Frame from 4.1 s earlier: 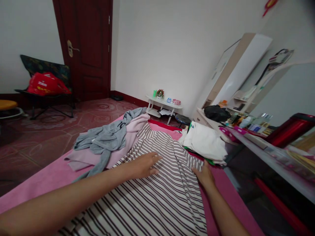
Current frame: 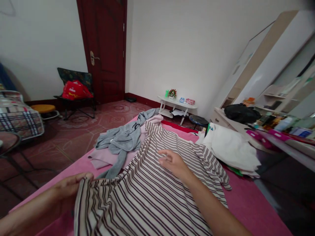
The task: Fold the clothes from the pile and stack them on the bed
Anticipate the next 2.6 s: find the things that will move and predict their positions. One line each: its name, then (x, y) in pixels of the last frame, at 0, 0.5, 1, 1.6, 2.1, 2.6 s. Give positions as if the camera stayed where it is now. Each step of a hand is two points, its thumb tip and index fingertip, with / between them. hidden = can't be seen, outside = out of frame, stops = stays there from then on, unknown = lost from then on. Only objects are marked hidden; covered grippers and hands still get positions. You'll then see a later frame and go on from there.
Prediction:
black-and-white striped T-shirt: (160, 180) (164, 174) (178, 178) (177, 175) (177, 170) (177, 169)
right hand: (160, 160)/(158, 153) (148, 130)/(152, 125) (177, 148)/(178, 143) (175, 148)/(174, 139) unknown

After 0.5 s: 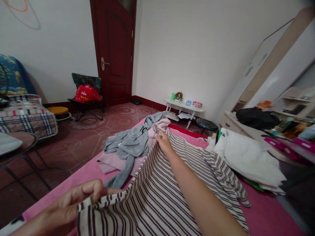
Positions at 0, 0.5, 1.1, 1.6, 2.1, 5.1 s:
black-and-white striped T-shirt: (172, 184) (188, 188) (186, 185) (187, 180) (187, 178) (177, 189)
right hand: (156, 135)/(160, 130) (186, 155)/(187, 150) (184, 155)/(182, 144) unknown

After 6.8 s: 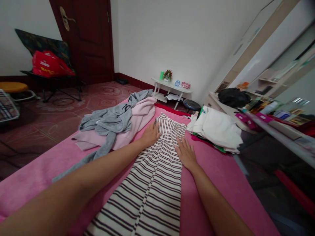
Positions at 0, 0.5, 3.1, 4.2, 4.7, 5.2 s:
black-and-white striped T-shirt: (157, 164) (154, 163) (162, 177) (162, 152) (164, 152) (171, 139)
left hand: (161, 133)/(160, 124) (147, 145)/(151, 137) (144, 200)/(133, 210) (170, 197)/(176, 169) (162, 141)/(160, 131) (169, 115)/(163, 99)
right hand: (176, 146)/(177, 138) (154, 181)/(151, 169) (186, 197)/(183, 203) (167, 153)/(166, 142) (176, 138)/(179, 134) (191, 118)/(192, 118)

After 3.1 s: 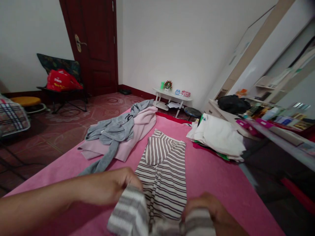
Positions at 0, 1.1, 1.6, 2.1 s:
black-and-white striped T-shirt: (161, 184) (163, 160) (165, 160) (171, 147)
left hand: (144, 205)/(134, 215) (172, 207)/(177, 178) (163, 149)/(161, 139) (168, 123)/(163, 109)
right hand: (185, 204)/(183, 212) (168, 161)/(167, 150) (177, 146)/(180, 141) (190, 126)/(190, 125)

